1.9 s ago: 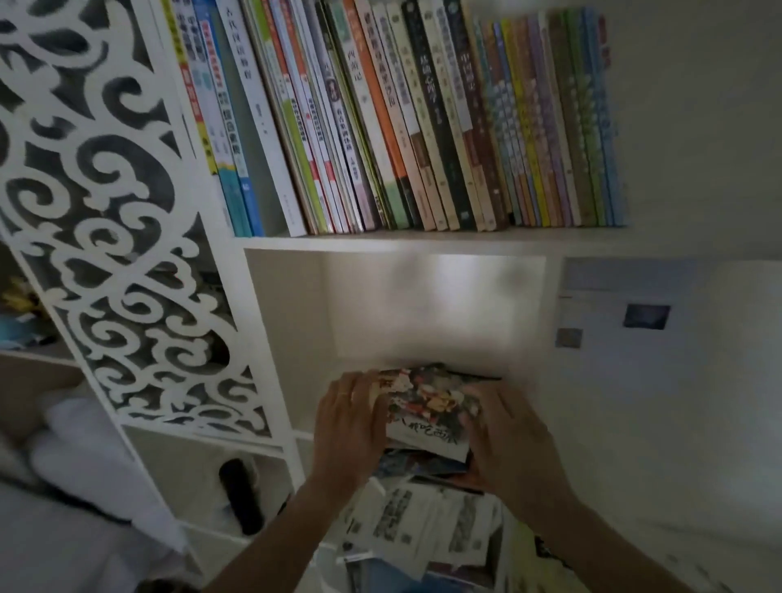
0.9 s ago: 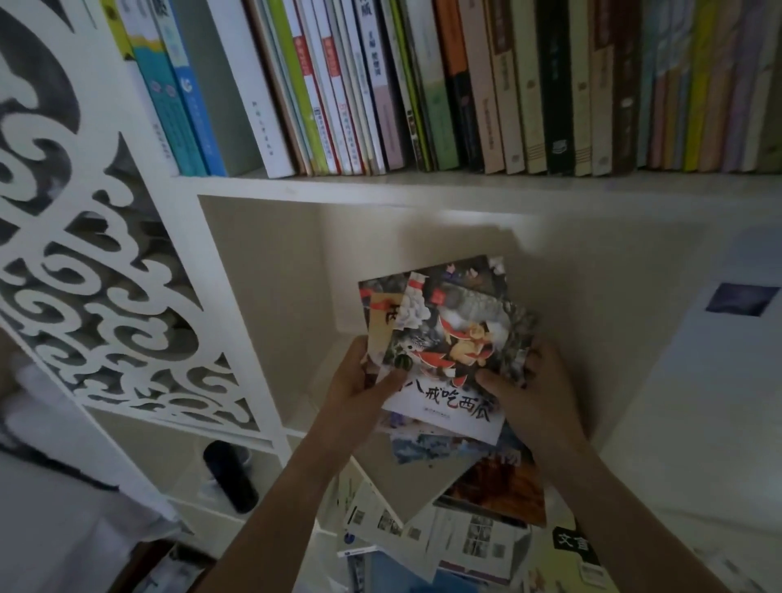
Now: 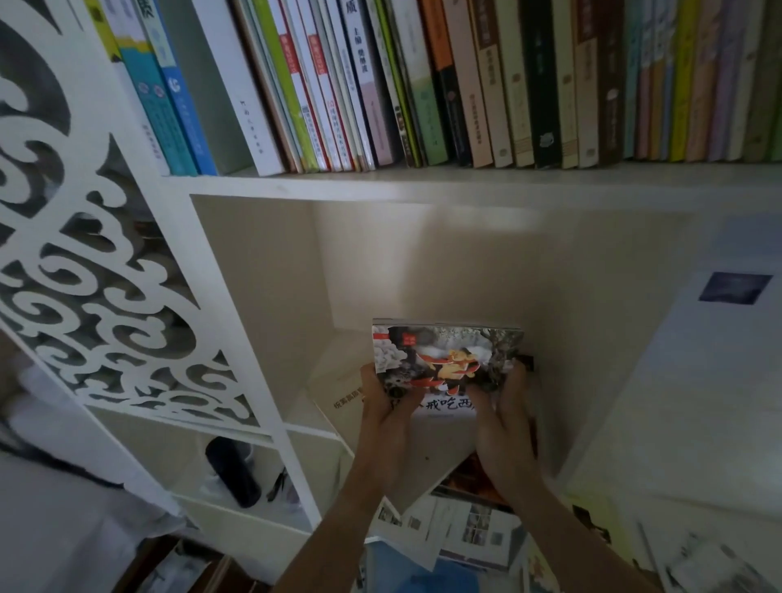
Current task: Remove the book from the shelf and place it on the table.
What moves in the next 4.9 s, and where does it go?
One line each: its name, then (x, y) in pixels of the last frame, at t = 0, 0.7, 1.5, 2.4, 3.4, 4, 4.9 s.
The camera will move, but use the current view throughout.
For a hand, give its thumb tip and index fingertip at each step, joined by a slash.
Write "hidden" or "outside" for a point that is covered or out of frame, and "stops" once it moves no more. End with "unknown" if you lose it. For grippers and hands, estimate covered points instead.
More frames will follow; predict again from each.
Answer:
stack of picture books with Pigsy cover: (445, 367) outside hidden hidden outside outside hidden
left hand: (424, 378)/(401, 348) outside unknown
right hand: (468, 380)/(509, 345) outside unknown

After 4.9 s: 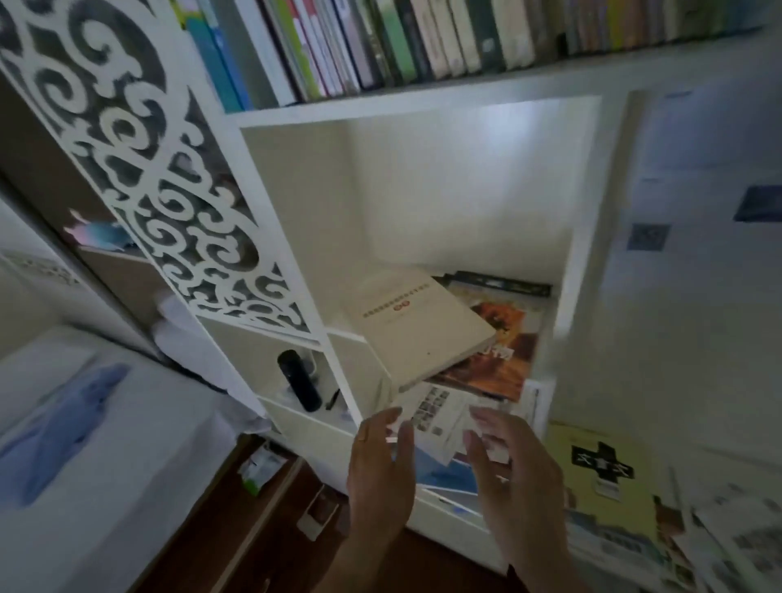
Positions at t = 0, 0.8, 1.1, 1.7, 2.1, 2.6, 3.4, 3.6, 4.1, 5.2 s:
cream book with red title, bunched with dark magazines: (422, 325) (393, 308) (417, 326) (401, 257) (418, 250) (426, 256) (423, 256) (421, 260) (378, 308) (301, 106)
left hand: (403, 421)/(400, 410) (363, 334)/(365, 321) (384, 353)/(390, 335) (387, 301)/(375, 263) (412, 266)/(396, 243) (424, 275)/(409, 250) (409, 274)/(395, 252) (406, 279)/(393, 259) (367, 308)/(369, 272) (383, 284)/(232, 98)
right hand: (470, 426)/(470, 410) (458, 352)/(485, 345) (481, 350)/(508, 357) (461, 303)/(465, 268) (461, 285)/(477, 262) (455, 296)/(476, 253) (452, 276)/(472, 247) (449, 276)/(472, 247) (429, 306)/(406, 286) (410, 136)/(376, 113)

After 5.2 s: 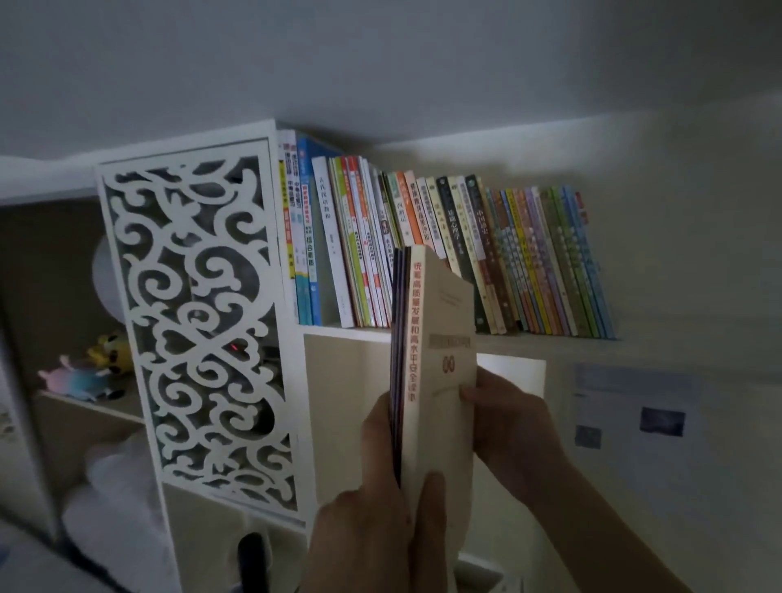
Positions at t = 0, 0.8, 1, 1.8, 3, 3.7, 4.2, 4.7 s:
cream book with red title, bunched with dark magazines: (430, 391) (335, 263) (350, 254) (340, 265) (342, 263) (356, 261) (382, 249) (429, 217)
group of books with orange, cream and black spines: (455, 238) (455, 238) (455, 238) (455, 238) (442, 237) (452, 268) (499, 268) (507, 268)
left hand: (476, 480)/(408, 389) (340, 310)/(300, 254) (354, 307)/(319, 251) (330, 305)/(297, 256) (342, 304)/(305, 259) (354, 296)/(313, 246) (377, 289)/(333, 233) (431, 253)/(407, 216)
right hand: (459, 392)/(430, 368) (413, 266)/(457, 208) (412, 262)/(457, 209) (415, 272)/(460, 213) (413, 267)/(449, 195) (394, 229)/(402, 157) (451, 217)/(473, 165) (465, 218)/(494, 169)

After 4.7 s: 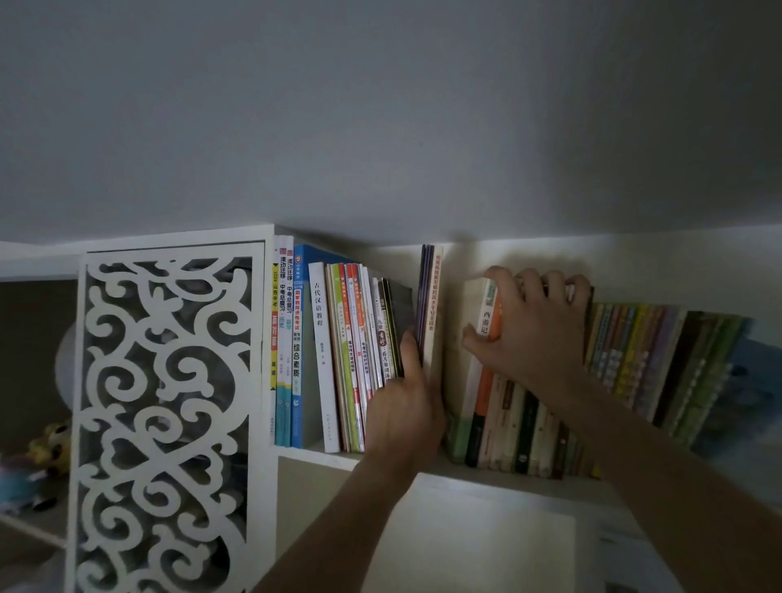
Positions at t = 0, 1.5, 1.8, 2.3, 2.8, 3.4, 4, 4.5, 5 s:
cream book with red title, bunched with dark magazines: (429, 324) (399, 336) (404, 370) (404, 370) hidden hidden hidden hidden hidden
group of books with orange, cream and black spines: (516, 385) (462, 361) (457, 358) (457, 358) hidden hidden hidden hidden hidden
left hand: (432, 368)/(406, 325) (438, 414)/(415, 365) (532, 477)/(517, 408) outside/(617, 548) outside outside outside outside outside
right hand: (469, 331)/(498, 281) (418, 371)/(439, 308) (559, 454)/(572, 393) outside/(762, 569) outside outside outside outside outside

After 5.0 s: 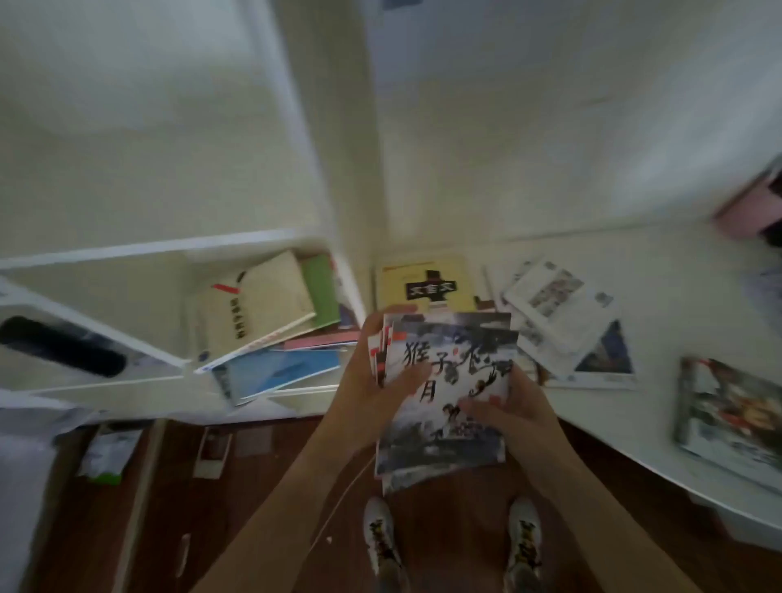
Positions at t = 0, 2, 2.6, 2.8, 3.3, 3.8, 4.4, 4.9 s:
stack of picture books with monkey and moon cover: (442, 397) (696, 368) (714, 421) (742, 418) stops
stack of picture books with Cowherd and Weaver cover: (557, 312) (557, 312) (557, 312) (557, 312) (530, 316) (569, 306) (645, 331) (731, 354)
left hand: (426, 362)/(410, 316) (741, 323)/(746, 339) (682, 398)/(663, 391) (592, 346)/(580, 331) (529, 341)/(507, 329) (599, 287)/(569, 293) (648, 291)/(660, 325) (719, 321)/(699, 307)
right hand: (460, 407)/(468, 365) (749, 380)/(737, 386) (770, 432)/outside (665, 333)/(673, 317) (557, 310)/(574, 295) (573, 323)/(579, 304) (655, 326)/(636, 312) (728, 355)/(717, 341)

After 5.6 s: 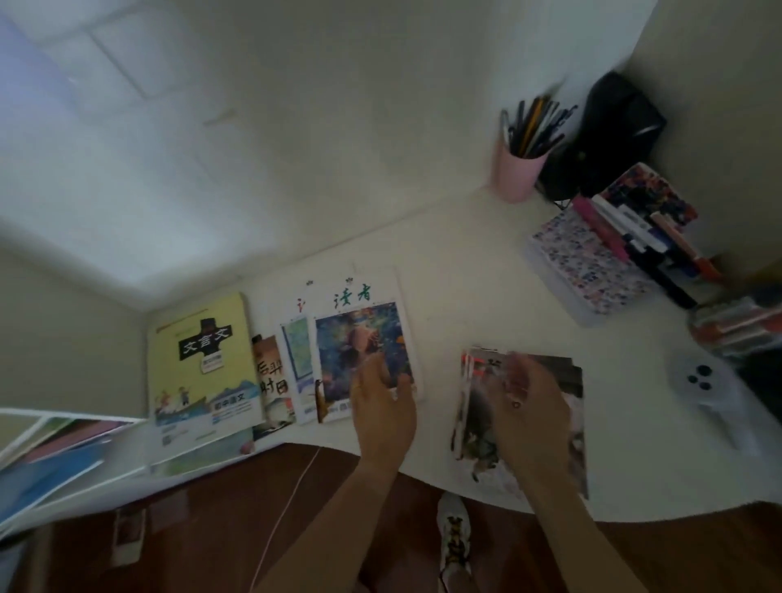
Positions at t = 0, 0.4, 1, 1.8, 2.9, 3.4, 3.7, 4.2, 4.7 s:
white Reader magazines: (359, 342) (344, 351) (351, 326) (292, 325) (185, 341) (303, 335) (299, 329) (298, 361) (313, 358)
yellow textbook bunched with a pale green book: (203, 373) (203, 373) (203, 373) (203, 373) (120, 304) (309, 315) (303, 306) (297, 365) (309, 351)
left hand: (403, 373)/(384, 356) (321, 371)/(292, 365) (318, 373)/(306, 343) (256, 364)/(249, 350) (157, 414)/(147, 383) (261, 364)/(252, 339) (263, 361)/(253, 339) (250, 346)/(261, 340) (268, 341)/(272, 340)
right hand: (489, 375)/(509, 357) (372, 348)/(414, 334) (376, 326)/(385, 295) (324, 338)/(326, 308) (201, 339)/(224, 331) (321, 344)/(315, 313) (312, 346)/(315, 309) (330, 354)/(307, 340) (344, 355)/(318, 340)

